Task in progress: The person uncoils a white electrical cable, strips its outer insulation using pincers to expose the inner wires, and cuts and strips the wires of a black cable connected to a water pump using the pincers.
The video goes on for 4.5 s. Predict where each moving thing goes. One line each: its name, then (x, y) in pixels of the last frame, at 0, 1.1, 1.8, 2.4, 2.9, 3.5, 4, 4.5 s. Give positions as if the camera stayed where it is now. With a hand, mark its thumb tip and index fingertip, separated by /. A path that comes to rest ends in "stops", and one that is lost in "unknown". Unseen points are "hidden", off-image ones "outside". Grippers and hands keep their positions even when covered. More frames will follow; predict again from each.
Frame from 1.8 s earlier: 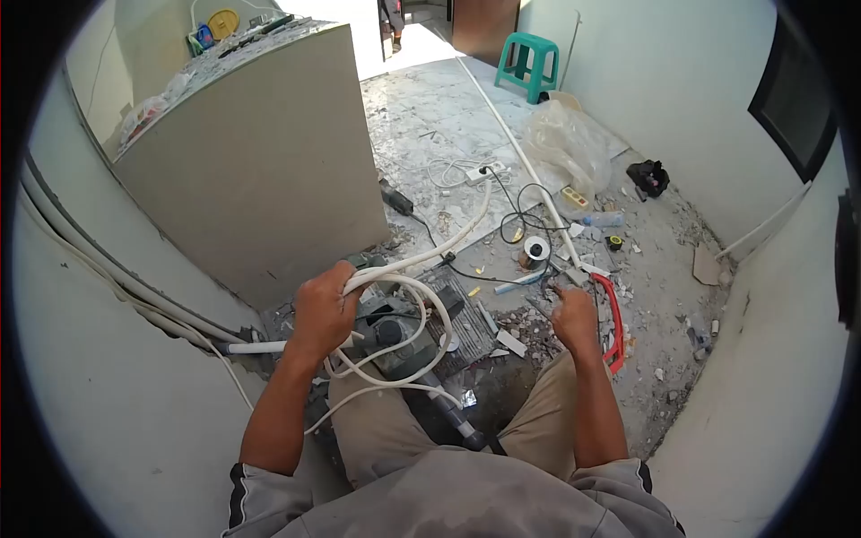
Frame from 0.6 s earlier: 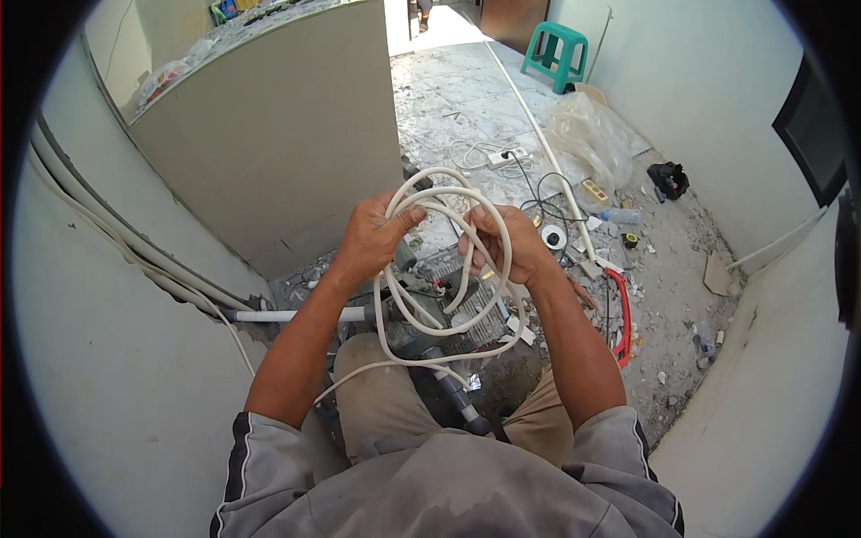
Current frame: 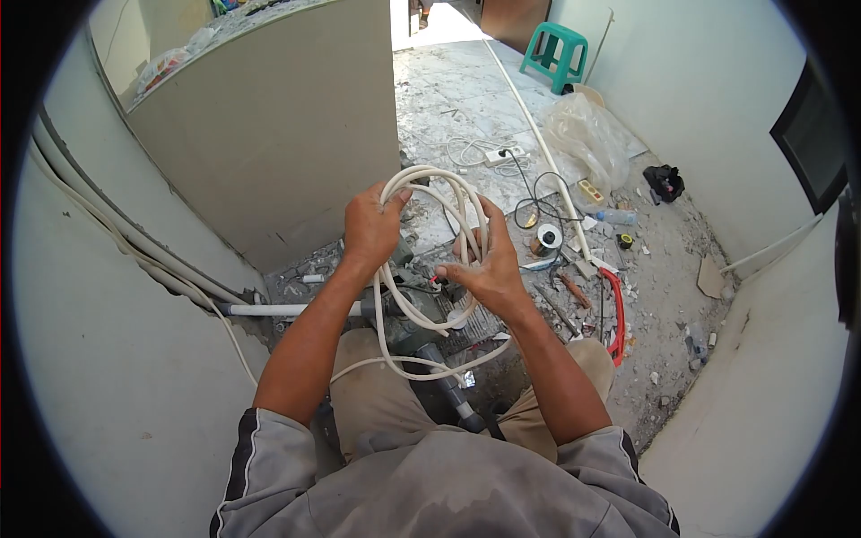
coiled white cable: (433, 258) (421, 242) (447, 260) (440, 261) (437, 236) (456, 209) (462, 204) (421, 212)
left hand: (406, 190)/(402, 195) (387, 184)/(371, 190) (420, 208)/(415, 212) (411, 210)/(407, 214) (397, 185)/(395, 195) (386, 183)/(389, 194) (397, 204)/(398, 211) (380, 195)/(379, 207)
right hand: (441, 271)/(473, 200) (479, 240)/(489, 246) (517, 238)/(525, 240) (489, 242)/(489, 243) (490, 274)/(494, 279) (465, 273)/(487, 251) (511, 245)/(494, 259) (481, 304)/(466, 308)

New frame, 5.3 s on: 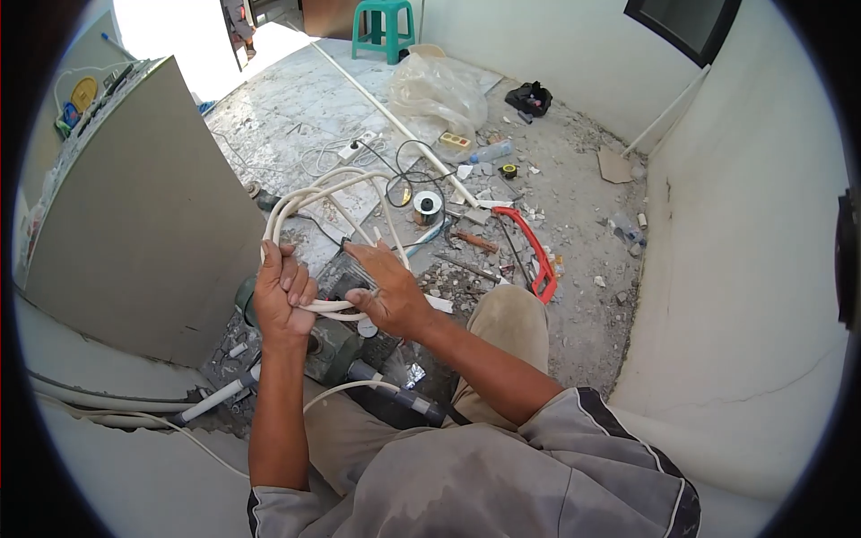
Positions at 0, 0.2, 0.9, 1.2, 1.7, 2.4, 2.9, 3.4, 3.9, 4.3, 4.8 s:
coiled white cable: (334, 235) (341, 237) (602, 121) (588, 151) stops
long white power cable: (215, 455) (215, 455) (215, 455) (224, 456) (238, 458) (225, 464) (239, 468) (230, 461) (219, 459) stops
rusty metal pincers: hidden hidden hidden hidden hidden hidden hidden (523, 286) (550, 198) (408, 191) (334, 297)
left hand: (261, 244)/(287, 249) (260, 238)/(289, 244) (178, 310)/(196, 300) (209, 479)/(221, 367) (355, 363)/(353, 330) (334, 342)/(343, 351) (357, 364)/(351, 360) (352, 356)/(348, 343) (314, 350)/(318, 333) (295, 341)/(318, 345) (309, 365)/(319, 367)
right hand: (344, 295)/(349, 251) (346, 323)/(349, 298) (551, 135)/(559, 120) (404, 282)/(414, 289) (371, 357)/(367, 352) (505, 312)/(514, 295) (506, 327)/(513, 311) (524, 312)/(529, 299) (541, 224)/(536, 202) (387, 231)/(379, 222) (307, 350)/(311, 336)

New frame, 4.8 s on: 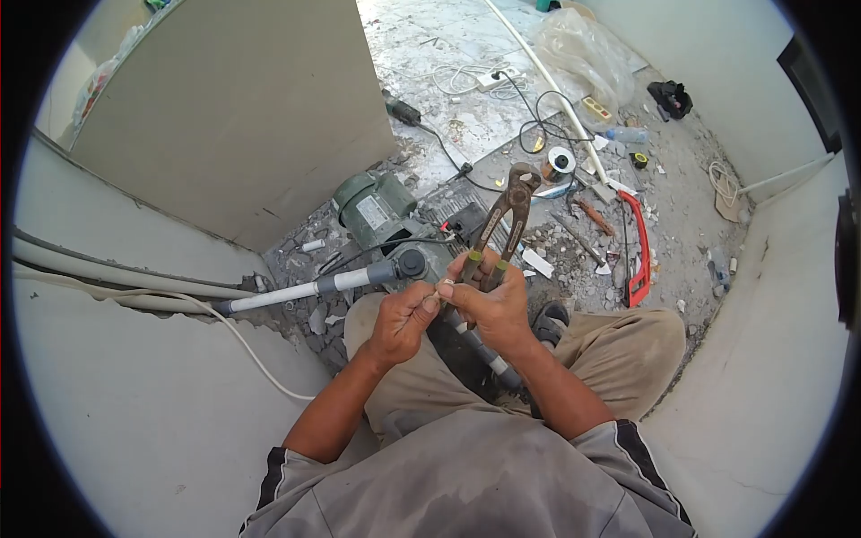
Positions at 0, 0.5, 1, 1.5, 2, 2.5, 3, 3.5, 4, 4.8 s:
long white power cable: (264, 370) (249, 374) (269, 352) (285, 341) stops
rusty metal pincers: (499, 234) (513, 230) (480, 289) (479, 285) (479, 286) (478, 285) (478, 286) (477, 291) stops
left hand: (434, 301)/(440, 304) (456, 305)/(462, 306) (425, 287)/(427, 274) (429, 287)/(434, 277) (430, 290)/(436, 279) (427, 290)/(434, 280) (428, 289)/(434, 278) (427, 290)/(432, 280) (426, 292)/(429, 283) (425, 280)/(427, 272)
right hand: (446, 286)/(452, 270) (483, 268)/(477, 266) (486, 311)/(499, 256) (494, 304)/(501, 253) (497, 300)/(502, 254) (496, 300)/(501, 255) (496, 299)/(503, 255) (497, 302)/(503, 273) (490, 316)/(495, 297) (490, 318)/(488, 274)

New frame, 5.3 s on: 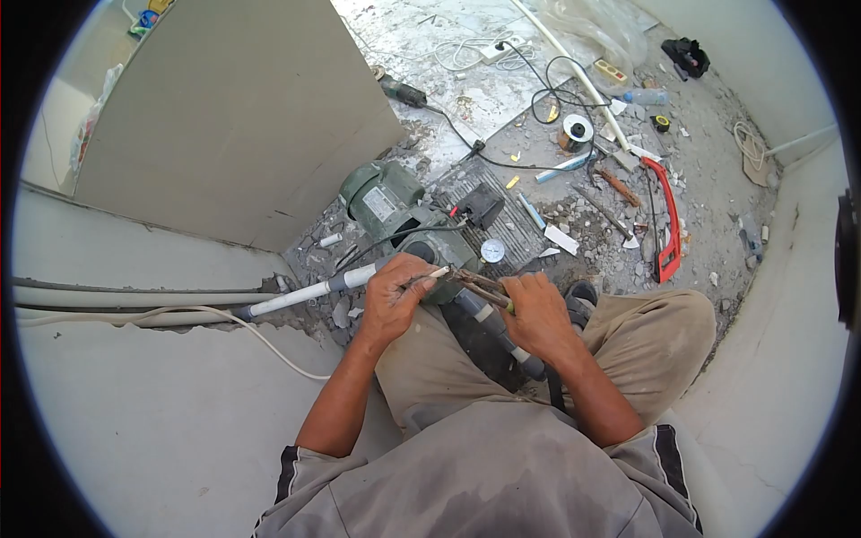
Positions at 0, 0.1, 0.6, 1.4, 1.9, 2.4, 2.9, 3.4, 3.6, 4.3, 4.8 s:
long white power cable: (278, 354) (278, 354) (270, 359) (267, 357) (267, 360) (268, 364) (245, 338) (263, 356) (265, 358) stops
rusty metal pincers: (486, 288) (486, 291) (450, 304) (442, 298) (445, 296) (449, 275) (579, 250) (510, 269) (482, 259) (484, 252) (461, 281)
left hand: (432, 282)/(434, 272) (432, 281)/(435, 270) (412, 283)/(407, 272) (396, 270)/(398, 267) (386, 258)/(409, 267) (396, 221)/(406, 239) (295, 149)/(314, 159) (388, 219)/(394, 213) (405, 225)/(407, 219) (425, 238)/(425, 233) (407, 240)/(413, 242)
right hand: (506, 310)/(505, 281) (500, 310)/(508, 298) (456, 326)/(469, 318) (447, 321)/(458, 314) (448, 315)/(456, 303) (466, 304)/(476, 292) (560, 263)/(561, 252) (508, 293)/(511, 247) (506, 287)/(498, 230) (519, 265)/(521, 249) (454, 307)/(464, 309)

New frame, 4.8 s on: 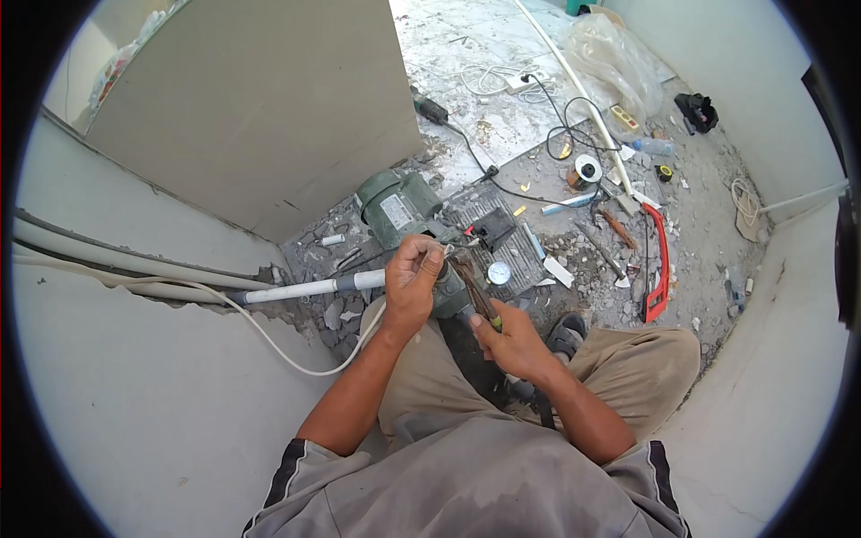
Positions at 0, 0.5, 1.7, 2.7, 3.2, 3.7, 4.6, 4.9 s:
long white power cable: (280, 351) (271, 348) (271, 354) (269, 356) stops
rusty metal pincers: (479, 296) (456, 287) (471, 293) (474, 284) (469, 288) (444, 279) (460, 279) (453, 282)
left hand: (439, 250)/(442, 252) (417, 231)/(416, 251) (434, 226)/(433, 249) (431, 237)/(429, 259) (431, 240)/(425, 261) (394, 218)/(408, 237) (412, 223)/(424, 234) (401, 231)/(421, 234)
right hand: (472, 319)/(477, 323) (452, 306)/(466, 303) (471, 316)/(482, 309) (477, 311)/(483, 294) (473, 312)/(483, 300) (442, 302)/(450, 281) (460, 304)/(469, 295) (450, 306)/(453, 296)

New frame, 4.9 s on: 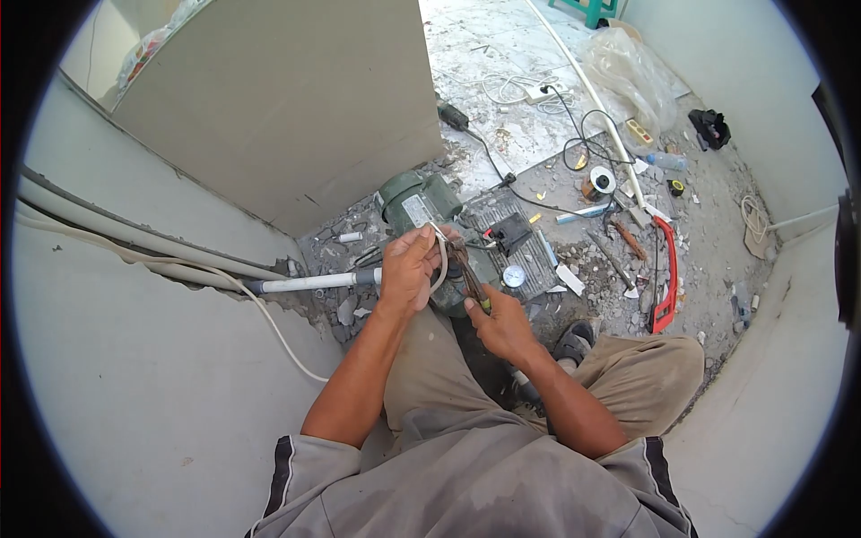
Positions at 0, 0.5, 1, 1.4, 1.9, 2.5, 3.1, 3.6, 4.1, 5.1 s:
rusty metal pincers: (472, 280) (473, 281) (486, 290) (480, 293) (508, 292) (509, 267) (508, 271) (484, 294) (469, 317) (440, 327)
left hand: (426, 227)/(444, 231) (432, 227)/(454, 236) (443, 233)/(457, 245) (441, 230)/(453, 242) (444, 241)/(456, 249) (457, 255)/(459, 255) (460, 266)/(462, 271) (430, 253)/(438, 261) (412, 253)/(423, 267) (395, 283)/(410, 308)
right hand: (468, 302)/(470, 294) (471, 299)/(476, 284) (483, 313)/(485, 301) (480, 319)/(483, 306) (511, 316)/(510, 297) (541, 286)/(519, 242) (536, 280)/(541, 269) (485, 312)/(488, 328) (467, 325)/(460, 352) (443, 356)/(456, 350)

